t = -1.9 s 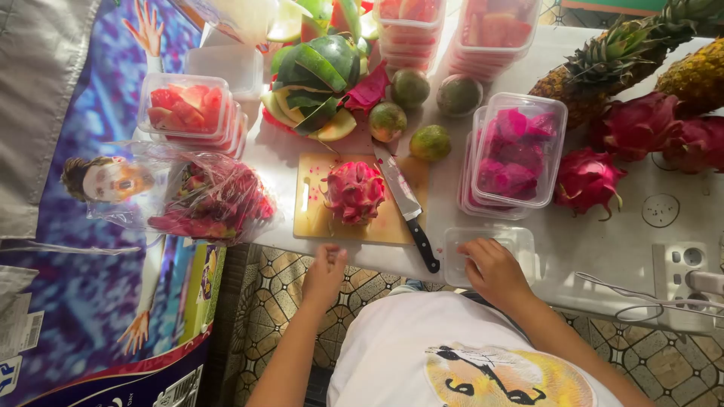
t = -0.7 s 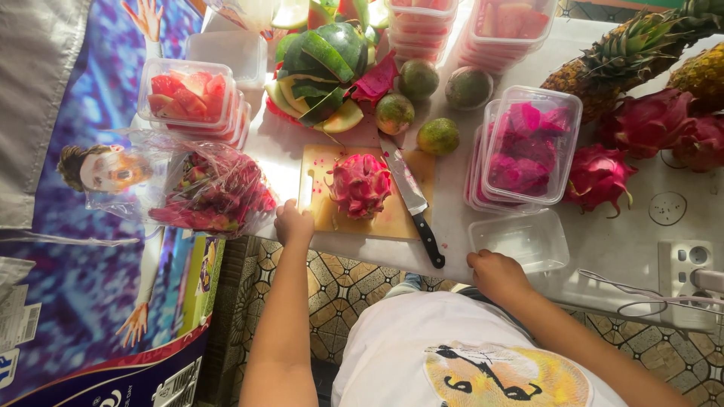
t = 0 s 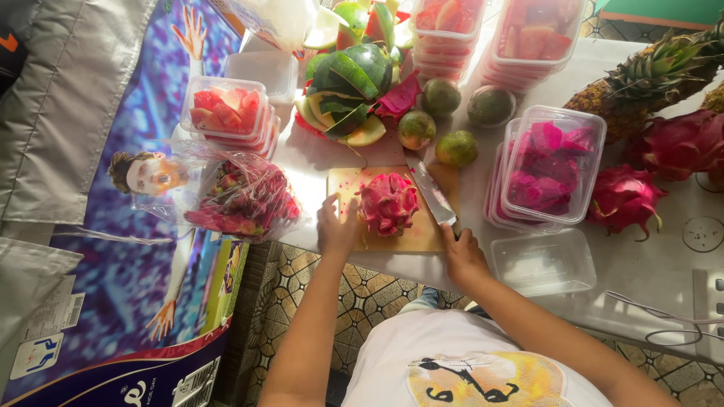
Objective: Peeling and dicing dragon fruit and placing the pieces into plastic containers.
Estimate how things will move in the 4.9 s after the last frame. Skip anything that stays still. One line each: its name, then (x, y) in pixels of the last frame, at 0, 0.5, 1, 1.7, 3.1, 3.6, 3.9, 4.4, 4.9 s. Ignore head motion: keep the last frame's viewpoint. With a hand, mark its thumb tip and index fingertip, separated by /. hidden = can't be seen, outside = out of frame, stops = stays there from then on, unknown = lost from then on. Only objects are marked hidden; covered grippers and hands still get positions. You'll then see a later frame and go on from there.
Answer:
black-handled kitchen knife: (437, 203) (462, 230) (446, 192) (443, 175) (445, 230) (457, 238) (453, 236) (444, 226) (444, 237)
dragon fruit: (388, 203) (390, 205) (393, 205) (393, 205) (420, 213) (419, 216) (418, 216) (419, 213) (416, 210)
left hand: (357, 200)/(338, 198) (395, 197)/(362, 187) (379, 173)/(406, 160) (351, 110)/(335, 75) (440, 235)/(396, 200) (441, 240)/(394, 207) (441, 238)/(400, 203) (441, 238)/(401, 204) (435, 237)/(398, 205)
right hand: (456, 259)/(447, 226) (486, 289)/(485, 260) (477, 248)/(481, 215) (460, 237)/(469, 205) (479, 272)/(484, 261) (493, 282)/(498, 271) (486, 281)/(495, 277) (478, 267)/(487, 265) (468, 274)/(478, 272)

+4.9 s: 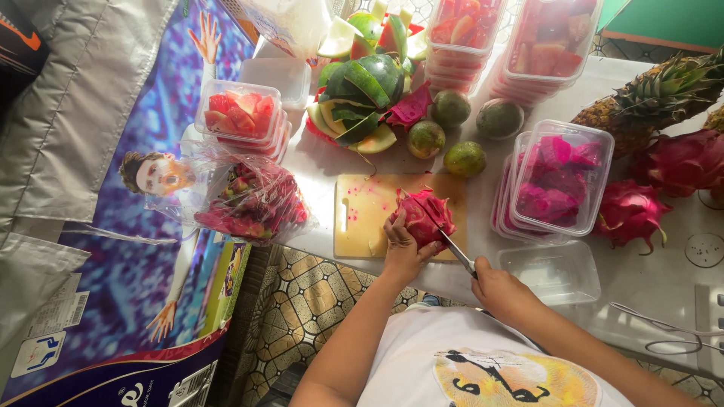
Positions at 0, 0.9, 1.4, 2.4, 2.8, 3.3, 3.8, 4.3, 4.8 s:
black-handled kitchen knife: (450, 244) (439, 237) (439, 242) (434, 233) (434, 223) (427, 241) (428, 244) (425, 244) (415, 243)
dragon fruit: (423, 217) (422, 218) (421, 218) (389, 235) (390, 239) (398, 230) stops
left hand: (440, 244)/(404, 212) (438, 241)/(403, 211) (435, 239)/(399, 209) (368, 235)/(369, 224) (366, 236)/(366, 231) (370, 237)/(374, 230) (372, 233)/(369, 223) stops
right hand: (472, 282)/(482, 280) (451, 268)/(458, 265) (447, 272)/(454, 270) (460, 269)/(466, 264) (464, 259)/(470, 256) (456, 274)/(463, 268) (456, 279)/(462, 275) (454, 284)/(464, 282) (432, 273)/(439, 269)

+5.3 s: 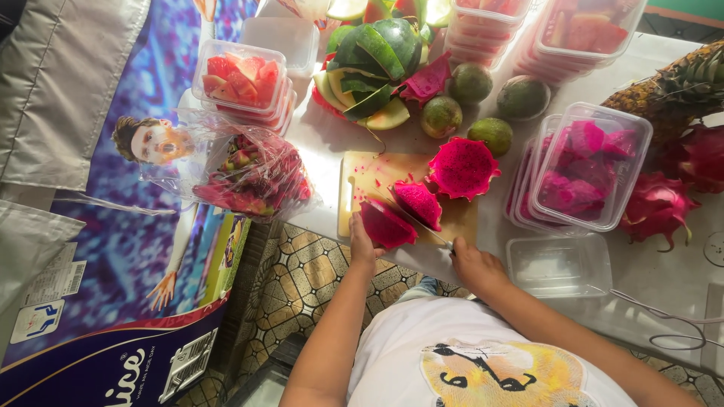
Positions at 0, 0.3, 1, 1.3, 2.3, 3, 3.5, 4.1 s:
black-handled kitchen knife: (425, 231) (420, 222) (452, 236) (467, 233) (456, 244) (382, 205) (370, 193) (373, 196)
dragon fruit: (386, 225) (390, 230) (373, 217) (369, 194) (367, 212) (312, 252) (338, 247) (388, 221)
left hand: (352, 212)/(364, 212) (373, 199)/(368, 215) (349, 218)/(363, 203) (349, 211)/(348, 187) (341, 225)/(343, 206) (279, 274)/(293, 247) (301, 259)/(327, 240) (352, 227)/(372, 207)
right hand: (452, 256)/(460, 255) (449, 255)/(457, 253) (490, 279)/(498, 277) (508, 280)/(517, 279) (494, 280)/(495, 284) (393, 232)/(414, 229) (373, 221)/(367, 210) (427, 211)/(421, 195)

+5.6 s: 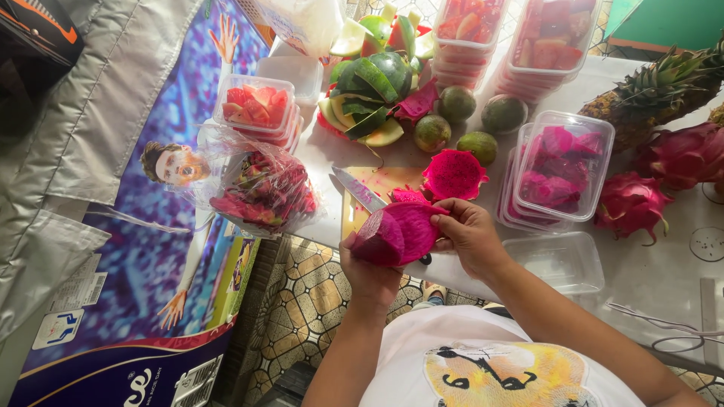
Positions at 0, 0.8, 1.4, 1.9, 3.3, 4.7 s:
black-handled kitchen knife: (370, 201) (374, 207) (413, 225) (599, 281) (602, 328) (609, 321)
dragon fruit: (396, 233) (309, 277) (350, 262) (501, 263) (526, 282) (538, 288)
left hand: (354, 230)/(375, 227) (261, 298)/(299, 271) (301, 284)/(338, 254) (461, 254)/(488, 255) (528, 285)/(501, 276) (504, 258)/(527, 265)
right hand: (432, 218)/(431, 212) (413, 256)/(397, 240) (446, 275)/(439, 253) (623, 346)/(613, 322) (649, 370)/(627, 343) (674, 371)/(656, 336)

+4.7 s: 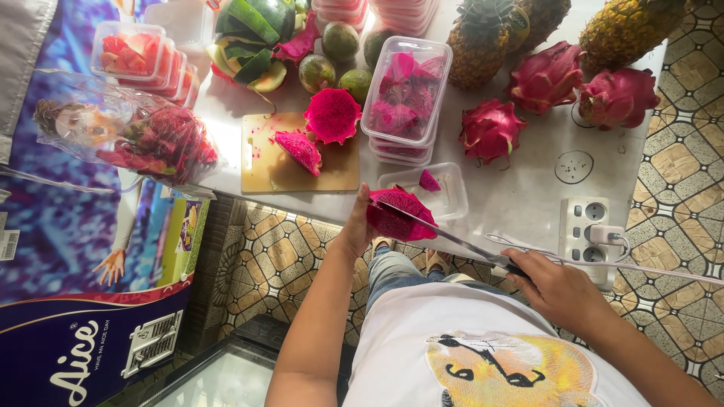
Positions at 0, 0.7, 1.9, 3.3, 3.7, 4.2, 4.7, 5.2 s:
dragon fruit: (400, 215) (391, 216) (395, 210) (392, 202) (387, 205) (392, 210) (394, 208) (389, 214)
left hand: (361, 186)/(399, 196) (360, 195)/(384, 200) (382, 215)/(378, 213) (370, 217)/(371, 209) (374, 208)/(373, 206) (369, 212)/(377, 208) (373, 211)/(379, 206) (365, 220)/(374, 213)
right hand: (512, 280)/(505, 252) (520, 281)/(518, 261) (500, 274)/(492, 255) (492, 278)/(483, 258) (506, 282)/(504, 261) (505, 281)/(503, 256) (503, 283)/(502, 260) (513, 284)/(508, 259)

